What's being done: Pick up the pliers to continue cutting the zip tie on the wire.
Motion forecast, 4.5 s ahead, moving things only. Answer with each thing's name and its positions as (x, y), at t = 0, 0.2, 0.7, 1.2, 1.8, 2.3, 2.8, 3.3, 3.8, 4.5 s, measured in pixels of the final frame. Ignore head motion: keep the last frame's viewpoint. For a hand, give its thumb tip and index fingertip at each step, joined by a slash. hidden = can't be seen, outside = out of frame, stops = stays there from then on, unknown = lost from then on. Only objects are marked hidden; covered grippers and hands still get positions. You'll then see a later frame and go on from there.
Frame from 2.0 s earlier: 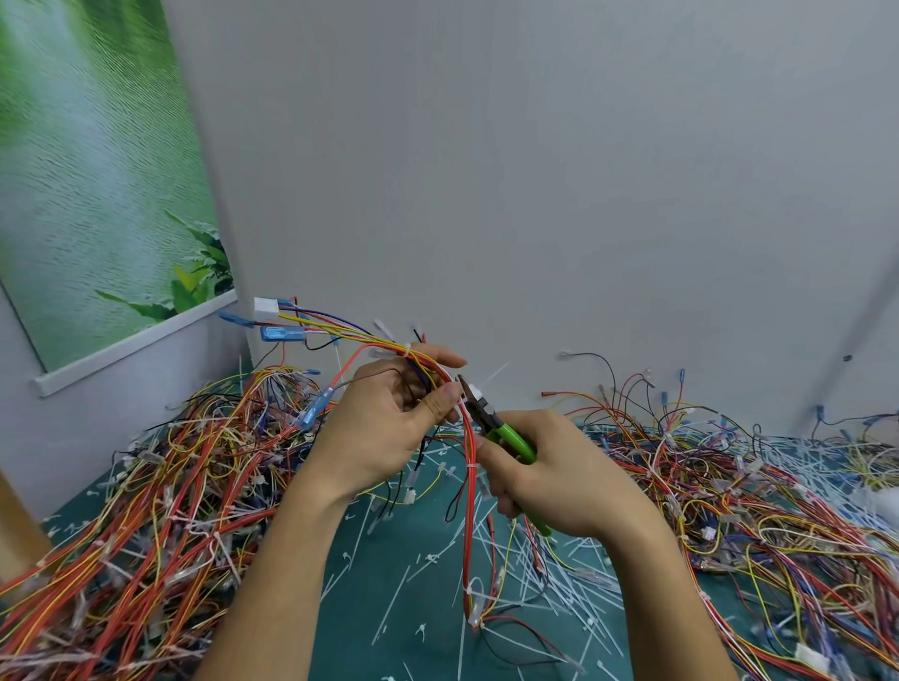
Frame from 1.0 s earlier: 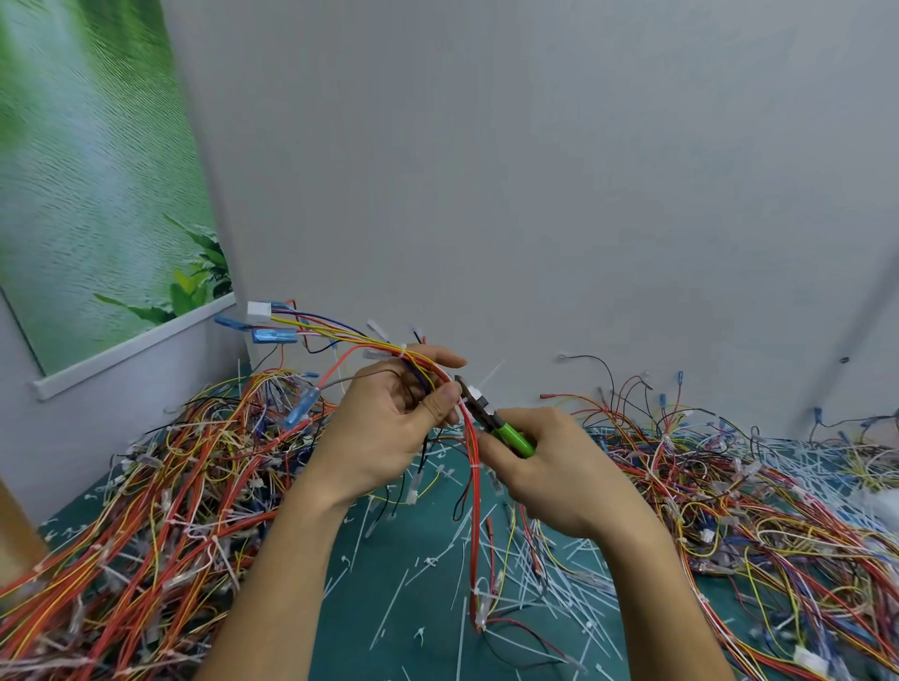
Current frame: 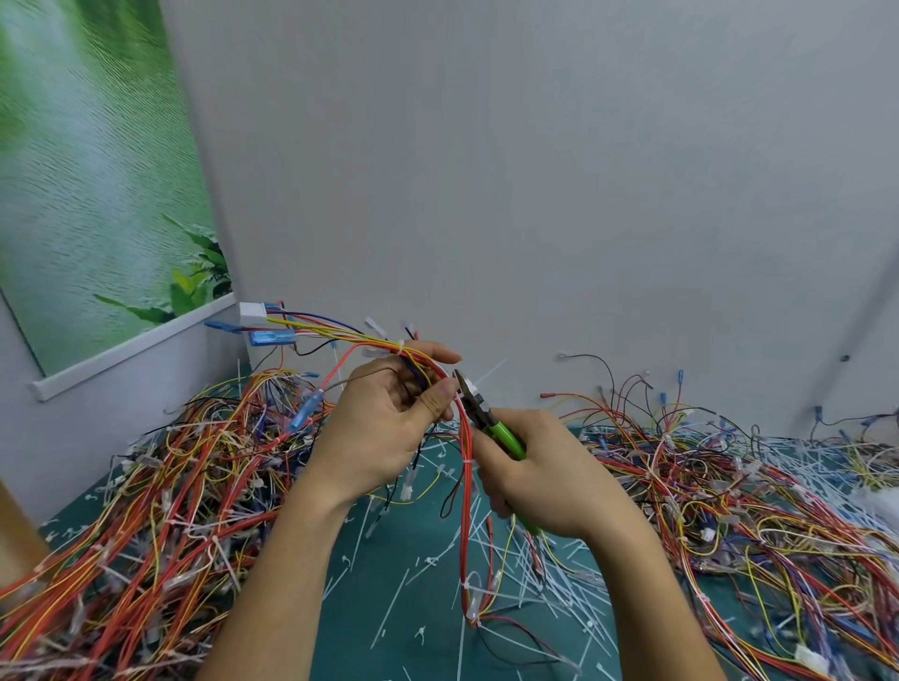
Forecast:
green-handled cutting pliers: (496, 430) (498, 431) (495, 433) (495, 429) (486, 430) (489, 429) (542, 396) (536, 388) (592, 376) (601, 372)
multicolored wire harness: (447, 385) (449, 386) (453, 385) (454, 384) (443, 384) (440, 383) (440, 386) (458, 381) (478, 365) (479, 372)
left hand: (452, 382)/(458, 360) (453, 384)/(459, 363) (458, 380)/(459, 368) (459, 375)/(452, 368) (445, 379)/(441, 368) (443, 377)/(442, 365) (434, 375)/(440, 365) (445, 386)/(452, 363) (471, 463)/(468, 369) (462, 447)/(466, 426)
right hand: (467, 427)/(493, 464) (469, 428)/(495, 463) (464, 427)/(487, 461) (465, 423)/(492, 460) (454, 423)/(482, 459) (457, 428)/(484, 460) (495, 376)/(510, 417) (482, 398)/(491, 402) (532, 370)/(539, 378) (542, 369)/(557, 365)

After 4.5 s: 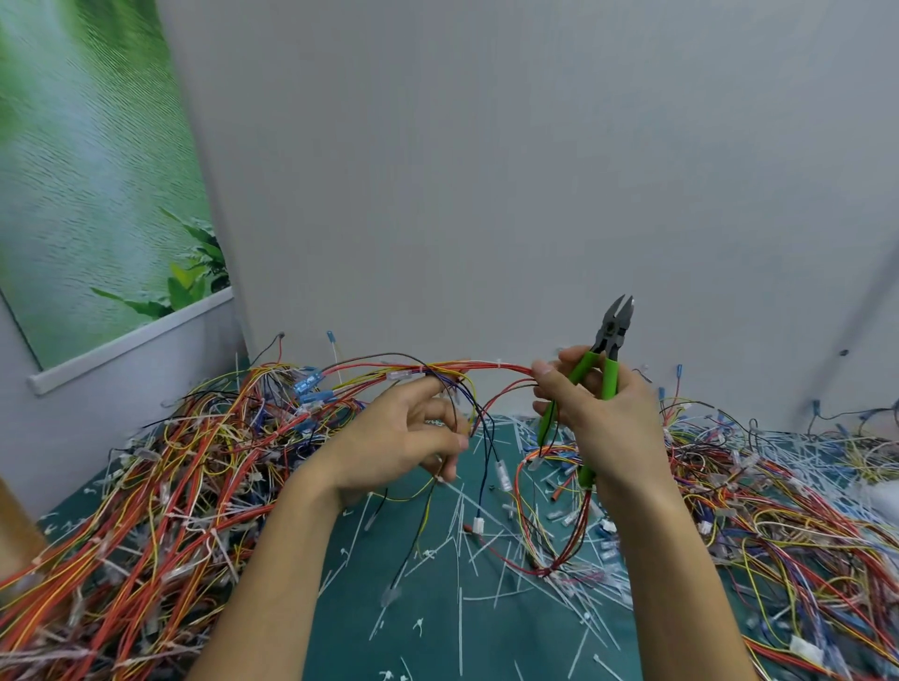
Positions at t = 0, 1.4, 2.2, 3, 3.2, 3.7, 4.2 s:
green-handled cutting pliers: (600, 365) (528, 382) (537, 379) (528, 397) (528, 397) (532, 395) (586, 367)
multicolored wire harness: (478, 365) (469, 381) (484, 381) (480, 385) (482, 386) (470, 386) (477, 378)
left hand: (460, 440)/(464, 419) (436, 400)/(458, 363) (467, 389)/(476, 346) (482, 418)/(470, 361) (488, 417)/(474, 366) (479, 413)/(466, 368) (476, 404)/(467, 351)
right hand: (540, 362)/(555, 358) (471, 391)/(494, 413) (484, 390)/(504, 396) (494, 405)/(509, 420) (494, 405)/(507, 419) (499, 403)/(517, 423) (529, 375)/(547, 378)

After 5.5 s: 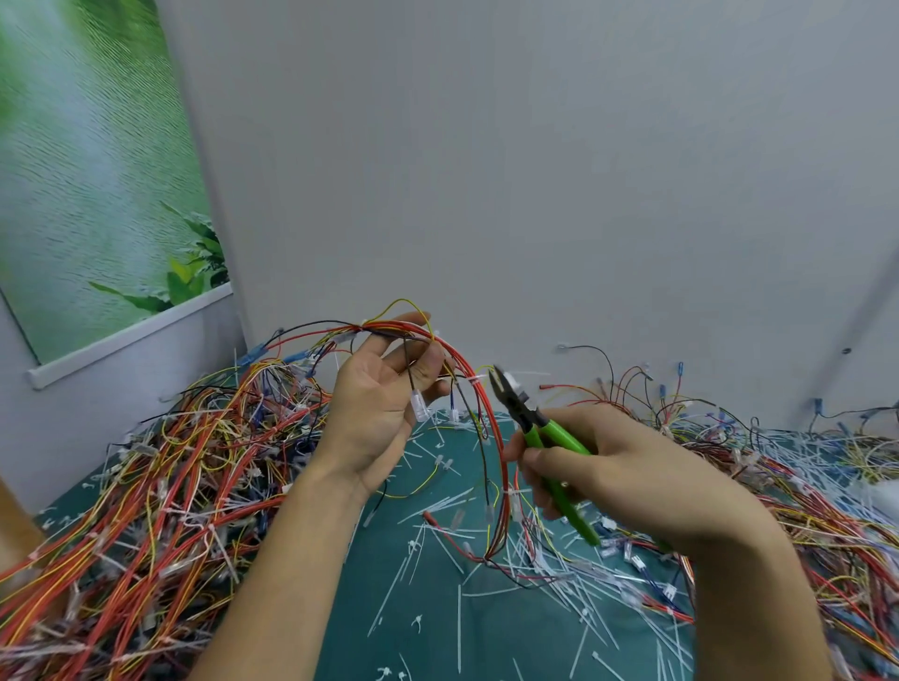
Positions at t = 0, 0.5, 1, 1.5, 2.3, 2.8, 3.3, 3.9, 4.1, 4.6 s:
green-handled cutting pliers: (541, 433) (525, 444) (522, 447) (516, 424) (509, 422) stops
multicolored wire harness: (466, 369) (468, 370) (464, 368) (466, 361) (461, 349) (455, 340) (459, 336) stops
left hand: (437, 354)/(434, 318) (452, 354)/(442, 327) (447, 356)/(442, 328) (450, 352)/(440, 322) (454, 344)/(431, 317) (461, 351)/(428, 317) (471, 355)/(437, 314) (476, 356)/(444, 316) (477, 360)/(445, 317) (471, 368)/(446, 324)
right hand: (532, 456)/(511, 468) (523, 465)/(503, 481) (504, 460)/(508, 483) (474, 425)/(511, 470) (461, 418)/(511, 459) (461, 403)/(505, 449) (464, 401)/(507, 447) (462, 407)/(510, 450) (459, 412)/(498, 452) (464, 410)/(512, 454)

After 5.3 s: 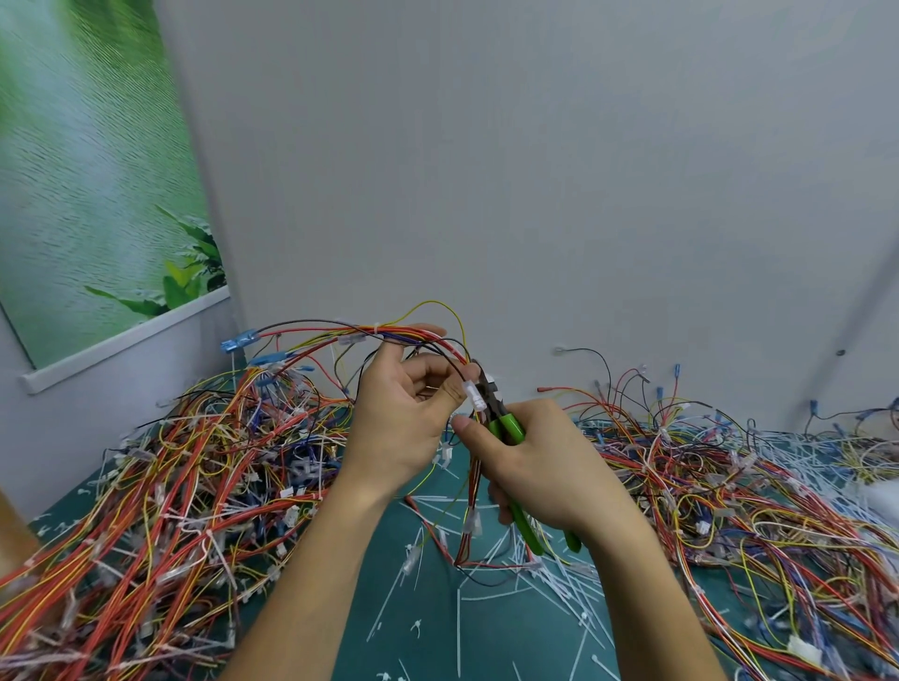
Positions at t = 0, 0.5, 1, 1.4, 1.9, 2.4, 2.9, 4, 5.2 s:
right hand: (458, 418)/(499, 462) (451, 418)/(495, 458) (450, 413)/(497, 457) (449, 416)/(503, 459) (445, 415)/(490, 461) (451, 412)/(496, 455) (449, 408)/(499, 454) (441, 409)/(486, 455) (450, 409)/(493, 456)

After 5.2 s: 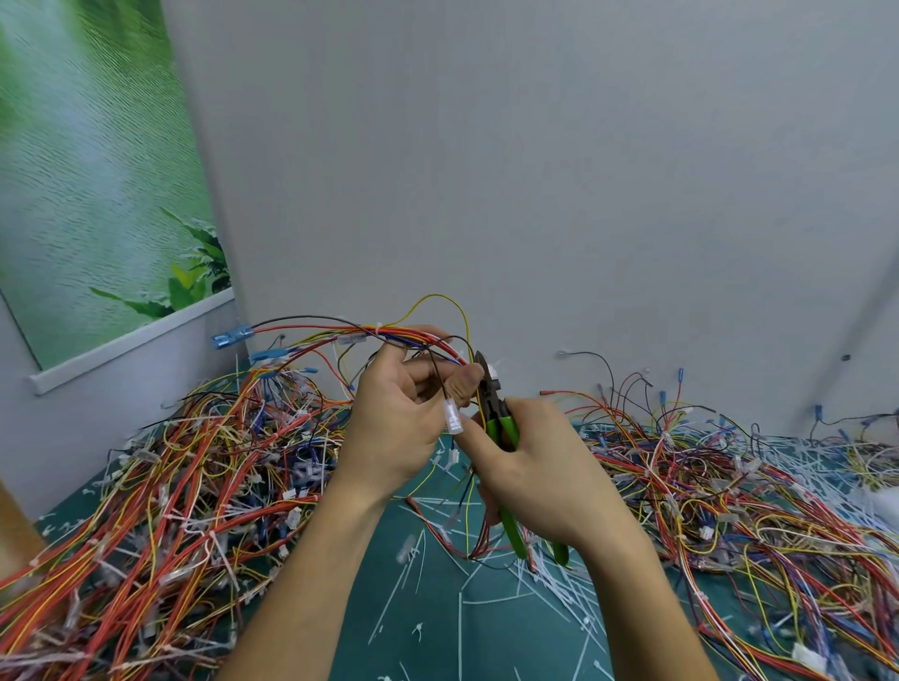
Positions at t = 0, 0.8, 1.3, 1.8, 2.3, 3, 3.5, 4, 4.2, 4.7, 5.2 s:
green-handled cutting pliers: (501, 424) (505, 427) (497, 425) (501, 428) (511, 433) (507, 429) (504, 424) (502, 419) (501, 420) (500, 421) (486, 406)
multicolored wire harness: (455, 352) (457, 355) (457, 355) (454, 359) (458, 365) (468, 369) (463, 363) (459, 356) (457, 354) (457, 354) (443, 348)
left hand: (477, 368)/(450, 339) (479, 370)/(451, 339) (470, 366)/(459, 345) (473, 371)/(455, 354) (481, 377)/(457, 359) (489, 388)/(468, 352) (484, 382)/(463, 348) (478, 374)/(456, 340) (480, 375)/(455, 338) (476, 376)/(453, 341) (462, 365)/(436, 332)
right hand: (452, 412)/(495, 460) (457, 415)/(497, 461) (451, 414)/(481, 458) (452, 421)/(494, 465) (466, 430)/(509, 465) (465, 414)/(496, 457) (464, 413)/(502, 460) (457, 409)/(497, 454) (453, 407)/(494, 453) (486, 407)/(478, 442) (467, 388)/(463, 437)

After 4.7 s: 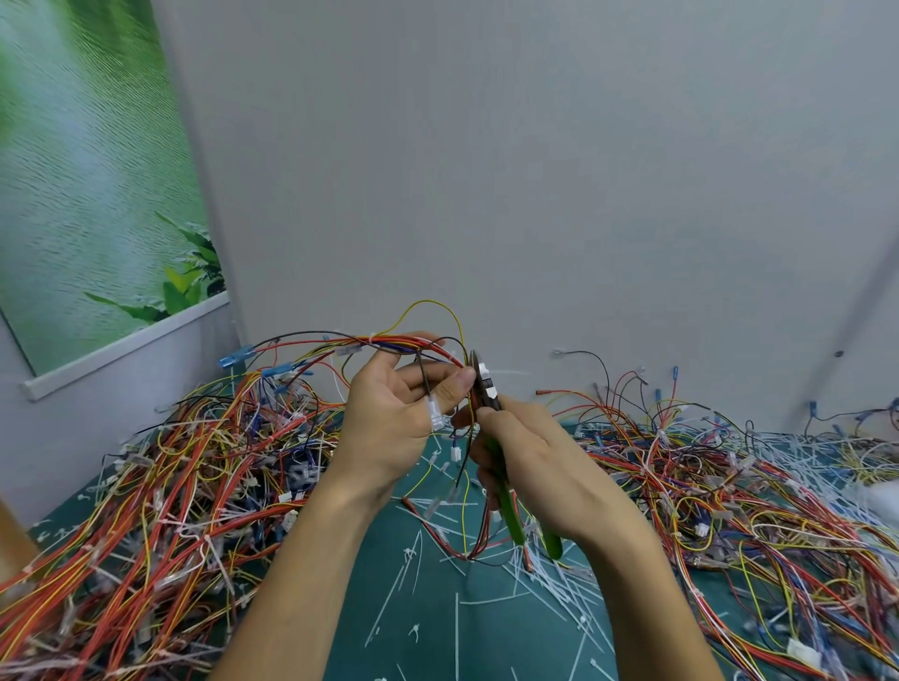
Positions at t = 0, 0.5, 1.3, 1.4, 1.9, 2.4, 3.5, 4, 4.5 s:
green-handled cutting pliers: (493, 421) (479, 407) (487, 412) stops
left hand: (469, 377)/(446, 342) (454, 366)/(429, 334) (452, 362)/(434, 326) (452, 364)/(432, 328) (458, 371)/(434, 332) (456, 369)/(433, 329) (461, 372)/(440, 336) (462, 371)/(440, 337) (455, 367)/(435, 335)
right hand: (478, 407)/(471, 443) (459, 388)/(456, 438) (449, 407)/(472, 443) (447, 410)/(470, 445) (448, 415)/(479, 449) (439, 413)/(457, 444) (447, 419)/(463, 441) stops

